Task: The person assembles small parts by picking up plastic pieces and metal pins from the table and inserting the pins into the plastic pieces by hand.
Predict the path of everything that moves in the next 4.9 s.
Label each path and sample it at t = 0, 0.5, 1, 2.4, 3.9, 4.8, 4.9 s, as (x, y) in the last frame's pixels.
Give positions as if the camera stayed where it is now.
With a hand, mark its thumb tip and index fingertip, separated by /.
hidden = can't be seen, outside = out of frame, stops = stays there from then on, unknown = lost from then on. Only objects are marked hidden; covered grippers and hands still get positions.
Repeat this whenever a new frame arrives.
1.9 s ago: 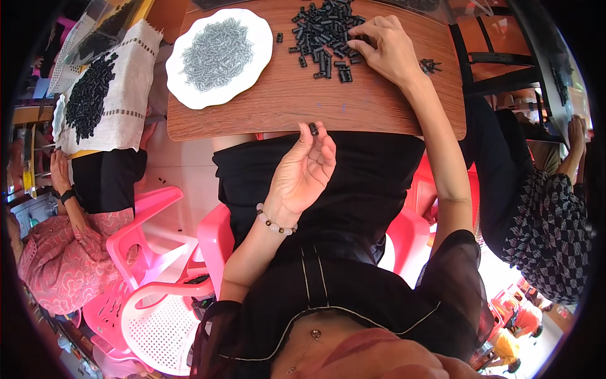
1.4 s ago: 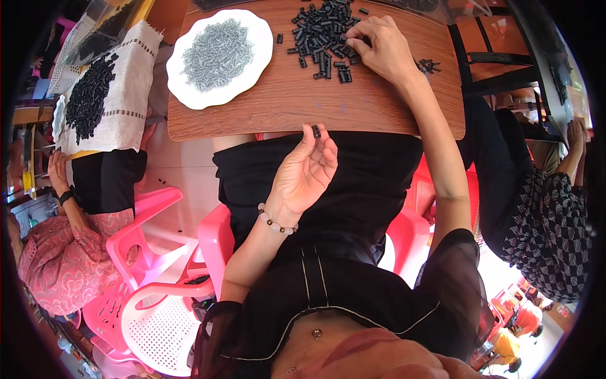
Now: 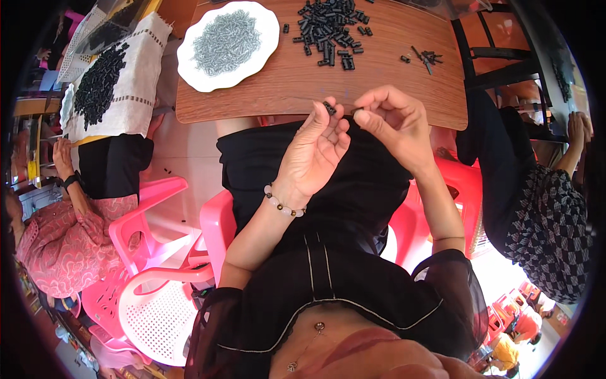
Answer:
black plastic housing: (329, 108) (335, 116) (337, 118) (338, 131) (340, 145) (336, 138) (336, 138)
small black plastic insert: (355, 111) (348, 127) (347, 127) (347, 138) (346, 150) (343, 144) (343, 143)
left hand: (315, 105)/(329, 102) (320, 112)/(337, 108) (322, 116)/(337, 110) (323, 130)/(344, 122) (328, 148)/(347, 148) (322, 146)/(343, 134) (322, 146)/(342, 134)
right hand: (360, 116)/(358, 104) (352, 137)/(353, 125) (355, 133)/(353, 124) (351, 141)/(356, 143) (342, 161)/(328, 136) (355, 158)/(334, 109) (354, 158)/(333, 110)

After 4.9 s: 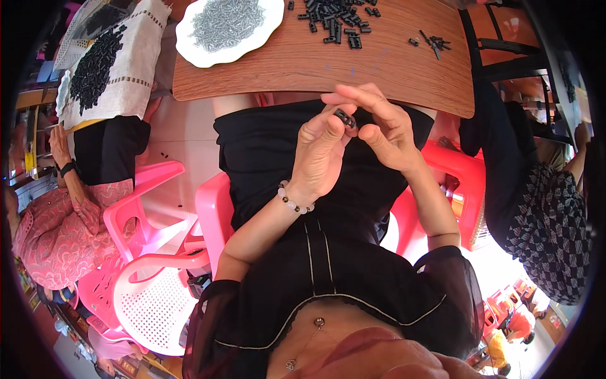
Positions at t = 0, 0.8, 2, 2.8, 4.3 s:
black plastic housing: hidden hidden hidden (374, 22) (283, 83)
left hand: (328, 123)/(349, 112) (327, 109)/(346, 108) (332, 110)/(342, 105) (327, 101)/(345, 97) (264, 82)/(281, 71)
right hand: (362, 137)/(340, 87) (343, 122)/(339, 97) outside (376, 29)/(379, 19) (274, 28)/(267, 23)

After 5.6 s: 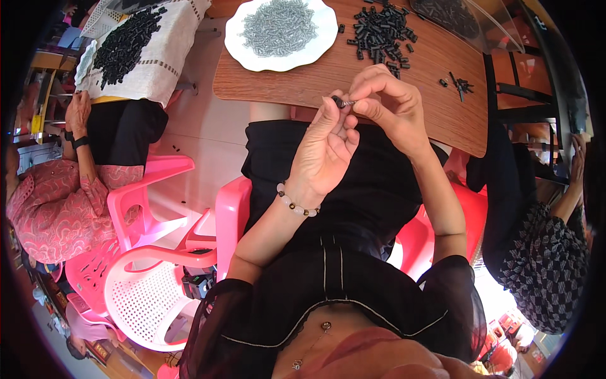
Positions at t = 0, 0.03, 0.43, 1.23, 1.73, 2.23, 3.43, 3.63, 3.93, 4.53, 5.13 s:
black plastic housing: (338, 101) (340, 102) (350, 103) hidden hidden hidden (368, 106) (375, 111) (379, 117) (370, 116) (369, 117)
small metal spring pin: (349, 102) (351, 103) (356, 100) (282, 30) (279, 26) (304, 33) hidden hidden hidden hidden hidden
left hand: (324, 100)/(336, 95) (326, 101)/(338, 95) (335, 100)/(345, 92) (271, 32)/(270, 29) (272, 28)/(269, 25) (290, 34)/(289, 28) (355, 101)/(367, 97) (363, 105)/(375, 106) (369, 112)/(381, 117) (360, 109)/(372, 117) (358, 110)/(371, 117)
right hand: (356, 107)/(355, 98) (357, 107)/(356, 99) (359, 103)/(358, 96) (289, 29)/(283, 28) (282, 24)/(291, 31) (305, 30)/(308, 30) (375, 115)/(375, 98) (379, 120)/(381, 106) (383, 124)/(383, 109) (402, 78)/(401, 69) (390, 53)/(390, 50)

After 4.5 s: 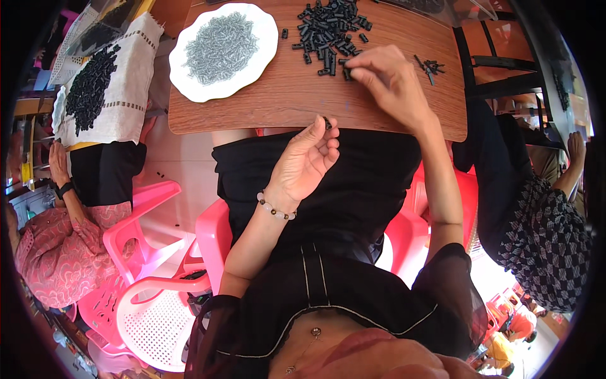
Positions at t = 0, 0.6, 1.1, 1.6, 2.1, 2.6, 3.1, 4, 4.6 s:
black plastic housing: (328, 123) (328, 124) (328, 122) (320, 124) (326, 139) (324, 141) (326, 145) (329, 156) (332, 158)
small black plastic insert: hidden hidden hidden (339, 130) (338, 149) (334, 148) (333, 152) (336, 162) (340, 164)
left hand: (315, 119)/(331, 124) (314, 119)/(330, 124) (314, 120)/(331, 124) (307, 124)/(327, 119) (313, 142)/(332, 133) (313, 145)/(330, 135) (316, 146)/(333, 141) (324, 163)/(340, 155) (321, 161)/(338, 160)
right hand: (357, 75)/(355, 65) (344, 48)/(343, 45) (340, 50)/(342, 45) (344, 131)/(343, 119) (341, 161)/(345, 150) (337, 160)/(343, 154) (339, 159)/(346, 160) (336, 166)/(345, 166) (334, 174)/(321, 149)

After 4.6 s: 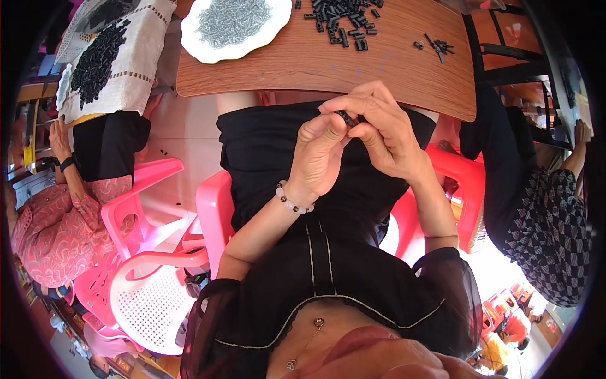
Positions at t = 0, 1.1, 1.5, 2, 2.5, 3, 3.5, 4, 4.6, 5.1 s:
black plastic housing: (345, 117) (340, 102) (359, 81) hidden hidden hidden hidden hidden hidden hidden
small black plastic insert: (352, 123) (347, 105) (364, 83) hidden hidden hidden hidden hidden hidden hidden
black plastic housing: (376, 13) (376, 13) (376, 13) (376, 13) (380, 13) (354, 56) (326, 87) (309, 86) (307, 84) (304, 83)
left hand: (333, 120)/(350, 120) (328, 106)/(343, 91) (332, 101)/(345, 87) (335, 105)/(346, 97) (332, 103)/(342, 100) (322, 88)/(338, 80) (314, 89)/(332, 81) (296, 85)/(312, 82) (292, 84)/(308, 82) (287, 84)/(307, 81)
right hand: (346, 132)/(333, 106) (349, 120)/(362, 96) (371, 86)/(379, 76) outside (380, 14)/(389, 15) (362, 61)/(366, 54) (337, 93)/(337, 82) (263, 15)/(263, 4) (257, 7)/(260, 4) (261, 9)/(264, 4)

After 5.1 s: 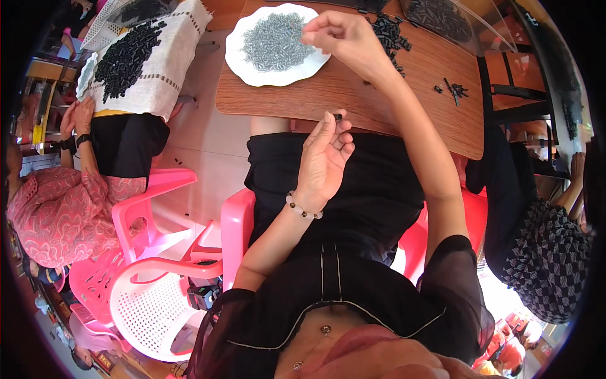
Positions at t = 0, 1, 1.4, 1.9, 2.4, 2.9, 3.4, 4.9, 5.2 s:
black plastic housing: (338, 117) (368, 137) (376, 141) (366, 133) (363, 131) (362, 132) (370, 128) (376, 145) (376, 150)
small black plastic insert: hidden hidden hidden hidden hidden hidden (386, 137) (381, 153) (381, 158)
left hand: (324, 115)/(341, 115) (357, 135)/(373, 132) (362, 138)/(378, 137) (355, 131)/(369, 132) (352, 126)/(366, 132) (350, 128)/(363, 132) (355, 124)/(373, 126) (361, 141)/(376, 141) (367, 149)/(379, 147)
right hand: (308, 41)/(308, 36) (369, 149)/(367, 125) (373, 155)/(372, 137) (401, 87)/(398, 78) (399, 48)/(398, 41) (400, 49)/(397, 41) (390, 146)/(393, 136) (382, 162)/(389, 159) (382, 165)/(389, 166)

